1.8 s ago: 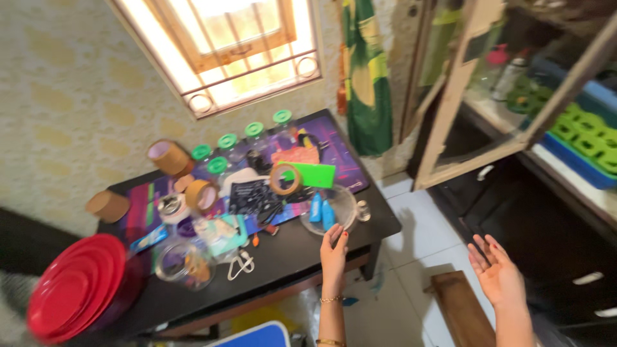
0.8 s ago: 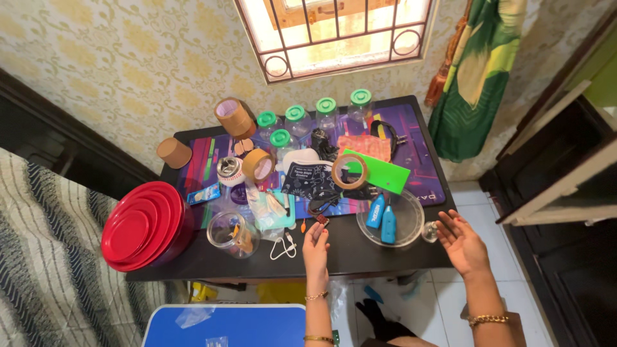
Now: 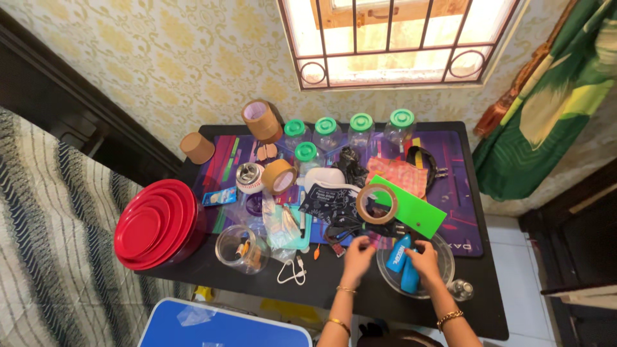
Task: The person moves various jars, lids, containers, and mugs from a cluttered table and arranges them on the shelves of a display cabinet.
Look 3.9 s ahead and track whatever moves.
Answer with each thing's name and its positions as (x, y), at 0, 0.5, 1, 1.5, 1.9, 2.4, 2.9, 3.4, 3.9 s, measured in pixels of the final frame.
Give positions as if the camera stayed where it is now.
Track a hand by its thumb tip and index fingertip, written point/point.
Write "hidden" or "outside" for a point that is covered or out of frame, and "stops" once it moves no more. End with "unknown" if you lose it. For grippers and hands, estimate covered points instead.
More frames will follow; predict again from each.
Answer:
blue Nescafe milk frother: (398, 254) (398, 250) (398, 271) (359, 307) (324, 308) (327, 288) (313, 289) stops
blue Nescafe milk frother: (412, 273) (406, 268) (415, 281) (417, 302) (414, 304) (413, 301) (416, 293) (374, 296) (331, 281)
left hand: (374, 245)/(368, 238) (396, 263)/(386, 244) (397, 274)/(391, 264) (346, 302)/(355, 298) (317, 306)/(321, 298) (325, 286)/(320, 276) (354, 292)/(349, 282) (376, 302)/(371, 299) (328, 284)/(316, 285)
right hand: (404, 247)/(415, 238) (401, 264)/(418, 248) (419, 283)/(419, 270) (422, 298)/(416, 283) (414, 296)/(415, 280) (412, 295)/(413, 278) (425, 292)/(417, 282) (391, 295)/(385, 279) (399, 308)/(400, 279)

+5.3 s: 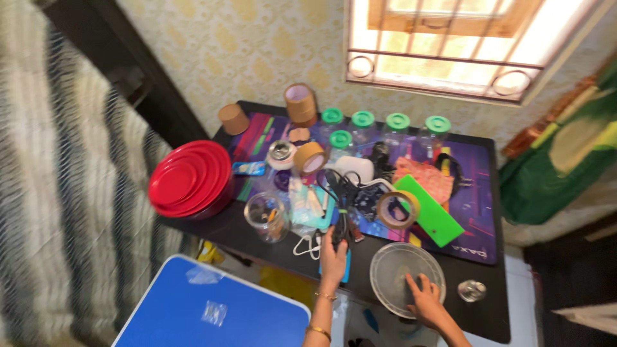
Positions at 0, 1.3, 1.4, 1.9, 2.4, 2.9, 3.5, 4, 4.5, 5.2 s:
bundled black power cable: (341, 204) (247, 227) (246, 227) (249, 227) (243, 226) stops
wide tan packing tape roll: (309, 158) (309, 158) (309, 158) (309, 158) (309, 158) (309, 158) (305, 147) (317, 157) (360, 179) (343, 187)
left hand: (342, 241)/(330, 228) (257, 246)/(244, 244) (257, 247)/(251, 247) (251, 248)/(257, 248) (270, 258)/(266, 254) (321, 209)/(321, 205) (318, 204)/(316, 200) (315, 180)/(295, 170) (349, 181)/(349, 185) (346, 190)/(337, 182)
right hand: (407, 308)/(404, 272) (406, 303)/(406, 273) (405, 301)/(405, 271) (411, 297)/(410, 268) (416, 241)/(423, 227) (403, 191)/(409, 181) (315, 156)/(312, 128) (329, 155)/(329, 151) (379, 175)/(377, 173) (406, 209)/(416, 198)

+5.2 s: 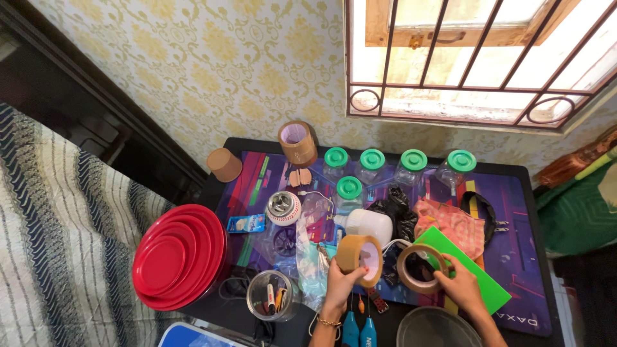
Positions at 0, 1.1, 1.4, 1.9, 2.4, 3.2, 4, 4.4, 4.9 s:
wide tan packing tape roll: (360, 259) (372, 266) (373, 263) (345, 218) (289, 133) stops
brown packing tape roll: (421, 268) (388, 258) (377, 257) (345, 209) (285, 120) stops
glass jar with green lid: (335, 165) (335, 165) (335, 165) (335, 165) (335, 165) (335, 165) (329, 168) (309, 176) (299, 192)
glass jar with green lid: (347, 196) (347, 196) (347, 196) (347, 196) (347, 196) (347, 196) (344, 193) (347, 195) (371, 186)
left hand: (365, 268)/(353, 253) (352, 261)/(362, 250) (356, 265)/(354, 255) (328, 219)/(332, 213) (278, 129)/(281, 132) (286, 143)/(294, 152) (341, 169)/(318, 154) (322, 174)/(296, 165) (306, 192)/(287, 187)
right hand: (436, 273)/(445, 256) (416, 268)/(393, 257) (398, 263)/(390, 245) (375, 210)/(362, 203) (384, 217)/(373, 213) (401, 211)/(393, 205) (342, 201)/(353, 173) (345, 203)/(357, 176) (370, 192)/(384, 174)

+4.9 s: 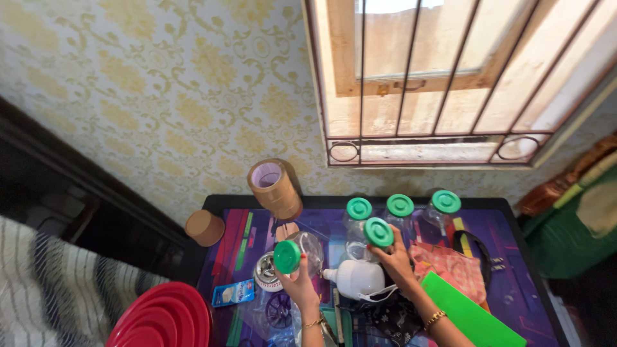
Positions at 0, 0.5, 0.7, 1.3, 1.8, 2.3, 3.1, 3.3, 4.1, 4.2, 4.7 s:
glass jar with green lid: (297, 255) (376, 273) (408, 286) outside outside outside hidden hidden hidden hidden hidden
glass jar with green lid: (370, 239) (465, 295) (507, 331) outside outside hidden hidden hidden hidden hidden hidden
left hand: (304, 257)/(284, 253) (378, 282)/(361, 264) (413, 299)/(391, 273) outside/(512, 345) outside outside unknown
right hand: (371, 249)/(382, 227) (465, 307)/(486, 287) (508, 346)/(539, 327) outside outside unknown

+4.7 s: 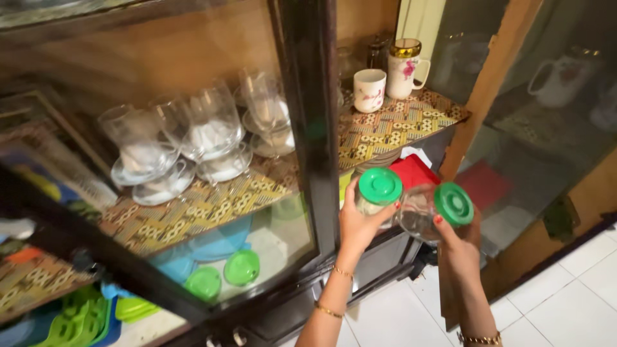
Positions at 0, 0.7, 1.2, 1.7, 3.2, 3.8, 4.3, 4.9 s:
glass jar with green lid: (375, 198) (380, 134) (381, 126) (373, 127) (371, 126) (384, 119) (383, 116) (402, 124)
glass jar with green lid: (436, 209) (431, 93) (421, 79) (412, 81) (404, 76) (406, 64) (408, 55) (408, 55)
left hand: (396, 205)/(362, 178) (398, 140)/(375, 123) (397, 144)/(366, 123) (388, 153)/(355, 126) (379, 155)/(352, 128) (388, 148)/(361, 122) (388, 144)/(359, 121) (374, 128)/(376, 115)
right hand: (439, 218)/(458, 198) (435, 145)/(455, 135) (430, 131)/(459, 120) (414, 135)/(445, 105) (424, 126)/(448, 114) (425, 133)/(436, 127) (421, 134)/(433, 126) (399, 152)/(429, 120)

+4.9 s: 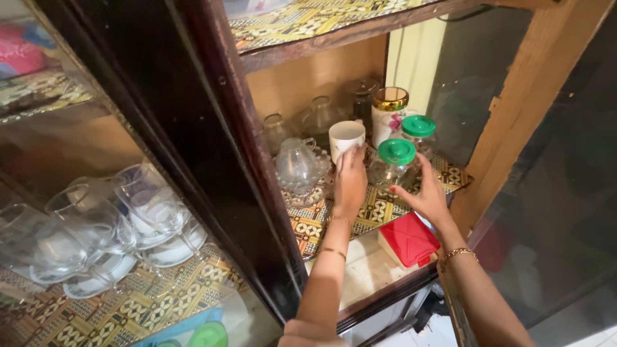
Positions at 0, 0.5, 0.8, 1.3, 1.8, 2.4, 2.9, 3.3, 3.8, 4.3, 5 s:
glass jar with green lid: (393, 165) (402, 166) (403, 161) (404, 160) (400, 152) (398, 146) (408, 137) stops
small white floral mug: (347, 141) (351, 143) (348, 151) (356, 146) (356, 143) (352, 139) (347, 140) (349, 139) (359, 140) (385, 156) (395, 162)
left hand: (361, 164)/(362, 150) (356, 163)/(355, 155) (351, 166)/(351, 158) (348, 163)/(341, 160) (339, 156)/(342, 154) (341, 151)/(342, 151) (335, 152)/(337, 151) (340, 154)/(335, 149) (361, 163)/(363, 151) (340, 154)/(339, 141) (355, 160)/(344, 159)
right hand: (392, 189)/(419, 151) (395, 188)/(424, 152) (395, 183)/(428, 151) (395, 184)/(429, 152) (393, 176)/(428, 145) (395, 172)/(430, 140) (394, 167)/(436, 138) (390, 172)/(429, 148) (363, 177)/(390, 141) (368, 177)/(403, 150) (370, 184)/(409, 161)

